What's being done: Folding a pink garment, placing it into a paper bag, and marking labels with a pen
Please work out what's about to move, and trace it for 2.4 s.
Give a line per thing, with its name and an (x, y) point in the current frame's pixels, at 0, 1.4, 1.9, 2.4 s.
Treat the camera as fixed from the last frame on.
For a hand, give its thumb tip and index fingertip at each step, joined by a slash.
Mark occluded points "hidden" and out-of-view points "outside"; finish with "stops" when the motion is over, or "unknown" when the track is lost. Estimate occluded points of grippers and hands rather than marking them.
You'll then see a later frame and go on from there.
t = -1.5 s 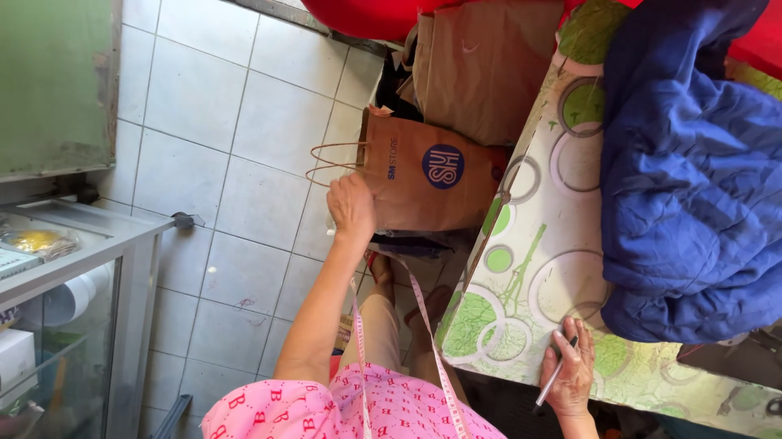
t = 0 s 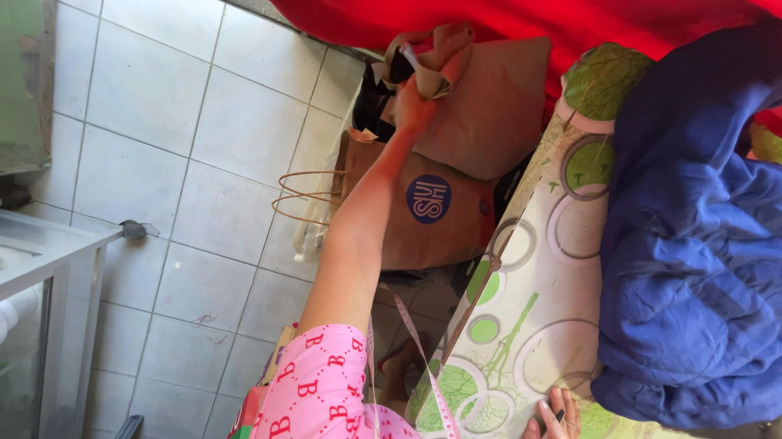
folded beige trousers: (477, 104) outside (617, 387) outside
silver pen: (553, 423) hidden outside outside
left hand: (439, 99)/(424, 74) outside (604, 365)/(603, 342) outside
right hand: (534, 422)/(542, 406) outside outside outside

